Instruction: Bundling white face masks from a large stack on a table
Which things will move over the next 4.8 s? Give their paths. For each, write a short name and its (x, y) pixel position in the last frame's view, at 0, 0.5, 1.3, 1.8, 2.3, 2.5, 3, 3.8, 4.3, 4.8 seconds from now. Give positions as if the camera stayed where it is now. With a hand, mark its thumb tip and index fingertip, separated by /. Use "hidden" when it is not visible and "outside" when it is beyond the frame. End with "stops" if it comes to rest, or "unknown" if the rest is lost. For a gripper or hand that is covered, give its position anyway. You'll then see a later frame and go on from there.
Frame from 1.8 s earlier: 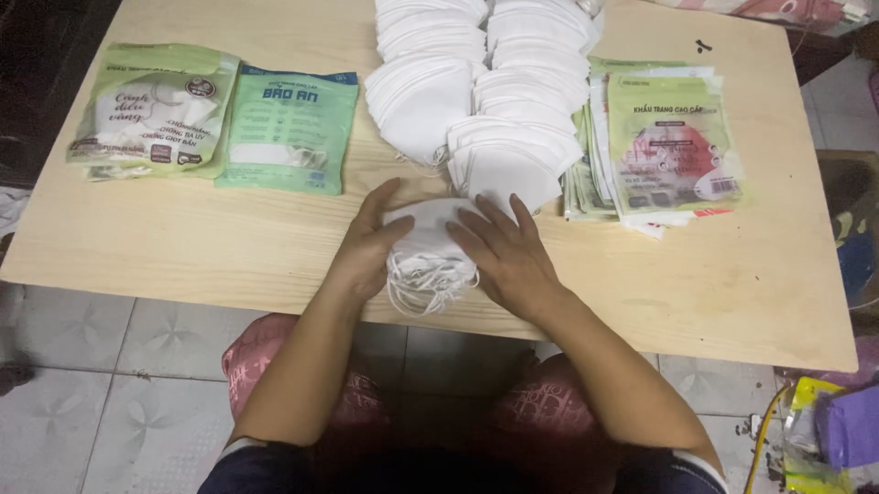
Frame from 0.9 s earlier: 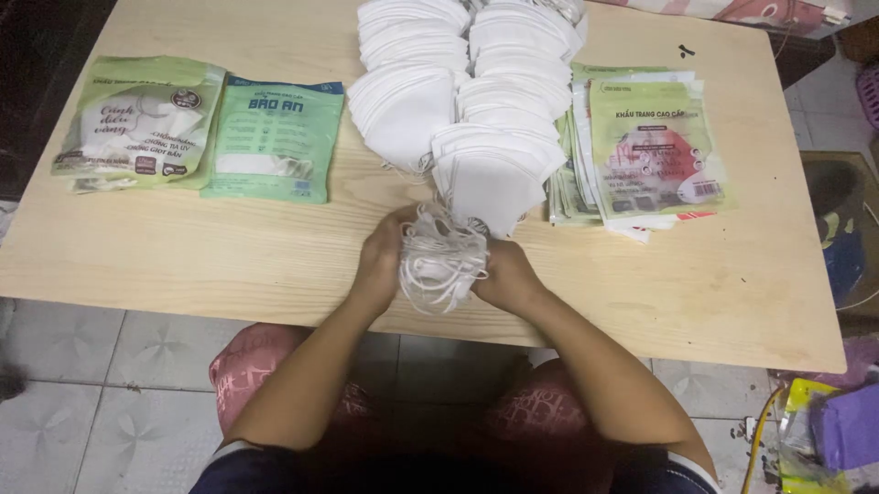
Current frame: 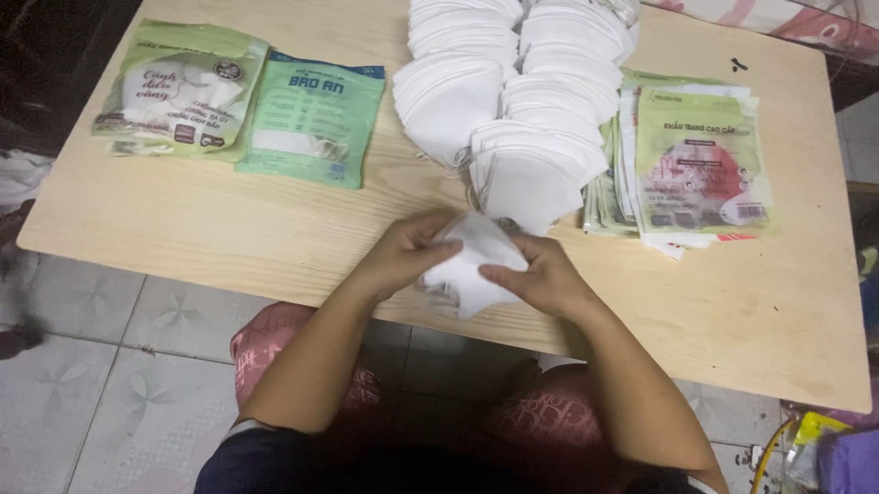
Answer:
thick bundle of white face masks: (474, 261) (447, 259) (446, 269) stops
left hand: (466, 245)/(472, 220) (408, 198)/(434, 214) (414, 193)/(439, 216) (419, 200)/(443, 215) (424, 198)/(445, 220) (418, 198)/(443, 213) (422, 196)/(446, 211) (424, 197)/(444, 222) stops
right hand: (482, 276)/(483, 257) (428, 293)/(442, 252) (484, 267)/(475, 234) (475, 290)/(469, 258) (466, 287)/(463, 260) (485, 277)/(480, 239) (490, 280)/(486, 243) (484, 287)/(484, 250) (481, 290)/(480, 250) (492, 276)/(483, 246)

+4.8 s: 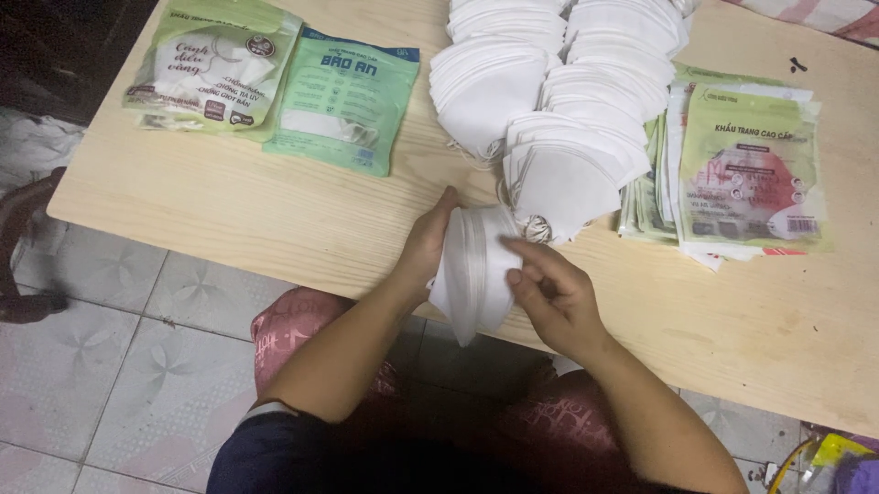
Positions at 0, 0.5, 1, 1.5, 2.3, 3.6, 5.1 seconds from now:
right hand: (519, 278)/(512, 246) (501, 290)/(505, 252) (503, 284)/(502, 254) (504, 285)/(501, 254) (501, 294)/(504, 254) (500, 296)/(505, 253) (509, 284)/(505, 254)

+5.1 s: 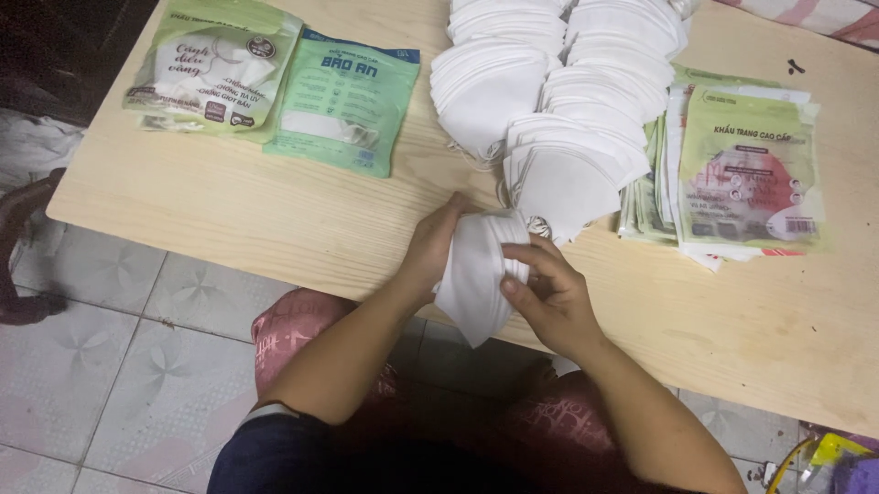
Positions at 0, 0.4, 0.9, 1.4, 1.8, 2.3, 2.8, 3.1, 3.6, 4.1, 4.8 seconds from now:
thick bundle of white face masks: (478, 273) (480, 276) (500, 233) (496, 241) (463, 204) (419, 177) (417, 180) (423, 184) (399, 176) (330, 160) (582, 253)
light green mask pouch with clear window: (749, 167) (749, 167) (749, 167) (749, 167) (749, 167) (749, 167) (751, 169) (749, 171) (727, 172) (444, 246) (441, 251)
left hand: (459, 193)/(476, 213) (474, 196)/(479, 216) (498, 268)/(477, 209) (487, 279)/(490, 237) (461, 257)/(454, 219) (432, 213)/(421, 169) (430, 218)/(421, 172) (436, 219)/(425, 173) (417, 214)/(403, 169) (360, 190)/(326, 147) (504, 266)/(481, 214)
right hand: (511, 284)/(507, 254) (497, 280)/(504, 234) (533, 265)/(555, 217) (512, 276)/(524, 217) (614, 249)/(614, 214) (722, 262)/(723, 224) (726, 246)/(727, 243) (714, 255)/(714, 231) (727, 231)/(725, 217) (433, 208)/(436, 188) (586, 273)/(593, 245)

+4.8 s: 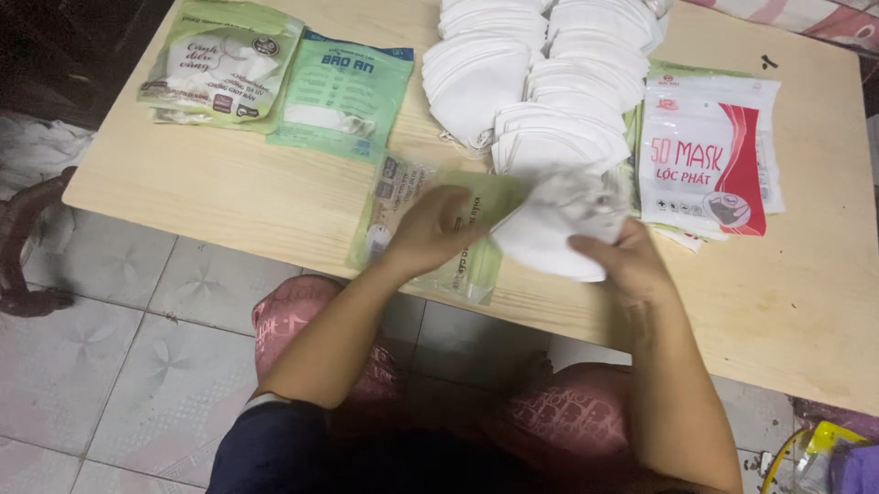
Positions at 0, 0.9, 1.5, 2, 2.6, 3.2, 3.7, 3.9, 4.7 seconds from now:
thick bundle of white face masks: (563, 225) (596, 208) (537, 225) (490, 240) (476, 236) (482, 237) (481, 247) (482, 249) (464, 318)
light green mask pouch with clear window: (433, 228) (414, 219) (413, 227) (402, 230) (383, 226) (391, 230) (419, 225) (426, 225) (472, 310)
left hand: (489, 231)/(468, 189) (468, 249)/(471, 234) (467, 249)/(464, 236) (454, 238)/(444, 225) (432, 241)/(433, 208) (447, 242)/(449, 197) (463, 241)/(470, 200) (467, 242)/(476, 203) (500, 276)/(488, 231)
right hand: (567, 243)/(573, 218) (598, 220)/(611, 190) (541, 235)/(547, 209) (491, 248)/(493, 225) (476, 246)/(490, 229) (472, 244)/(484, 234) (460, 254)/(467, 232) (481, 262)/(481, 253) (497, 275)/(491, 263)

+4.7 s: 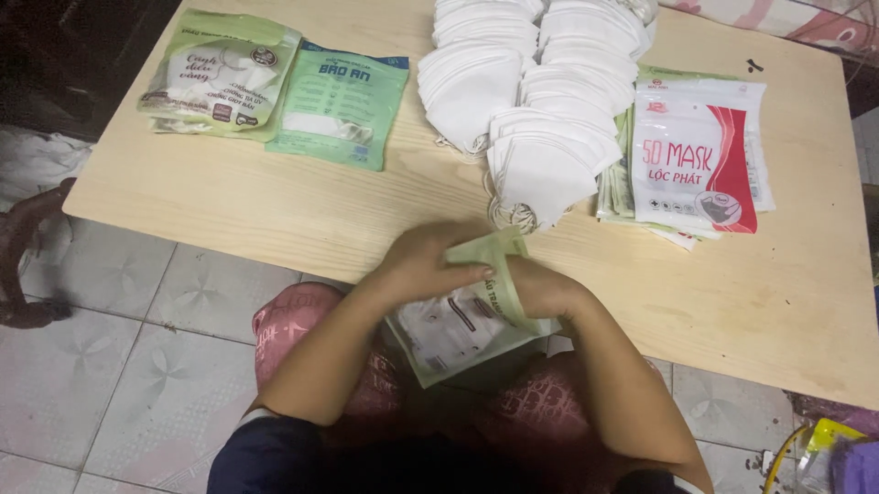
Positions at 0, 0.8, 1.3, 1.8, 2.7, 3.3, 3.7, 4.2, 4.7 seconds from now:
thick bundle of white face masks: (460, 318) (483, 263) (509, 258) (535, 240) (486, 237) (494, 127) (472, 98) (346, 103) (346, 103)
light green mask pouch with clear window: (467, 309) (494, 241) (523, 238) (553, 207) (497, 202) (502, 116) (477, 91) (349, 96) (349, 96)
left hand: (495, 275)/(483, 232) (453, 201)/(460, 200) (478, 226)/(468, 184) (478, 234)/(469, 220) (469, 236)/(464, 212) (543, 244)/(529, 212) (542, 228)/(530, 194) (535, 237)/(526, 203) (518, 220)/(518, 197)
right hand: (493, 275)/(487, 264) (525, 220)/(538, 196) (556, 210)/(566, 195) (605, 182)/(619, 166) (517, 239)/(525, 212) (508, 144)/(525, 138) (487, 115)/(506, 116) (492, 136)/(529, 109) (605, 205)/(620, 179)

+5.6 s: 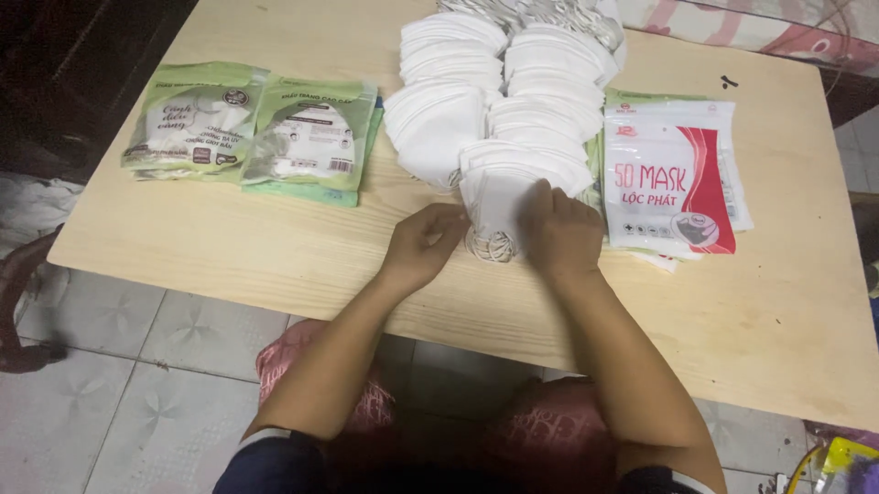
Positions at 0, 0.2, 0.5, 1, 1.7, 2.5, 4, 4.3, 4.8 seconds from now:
thin bundle of white face masks: (505, 213) (508, 212) (505, 209) (497, 247) (493, 252) (476, 258) (479, 265) (477, 260) (476, 257)
left hand: (462, 224)/(465, 211) (464, 232)/(465, 219) (455, 226)/(455, 214) (454, 218)/(457, 206) (440, 212)/(459, 211) (448, 223)/(468, 224) (456, 230)/(471, 225) (453, 226)/(467, 221) (449, 224)/(459, 216)
right hand: (532, 211)/(547, 194) (542, 212)/(555, 201) (548, 210)/(551, 200) (530, 234)/(532, 216) (539, 226)/(541, 218) (529, 214)/(531, 208) (494, 241)/(496, 236) (530, 198)/(535, 182) (541, 202)/(546, 184)

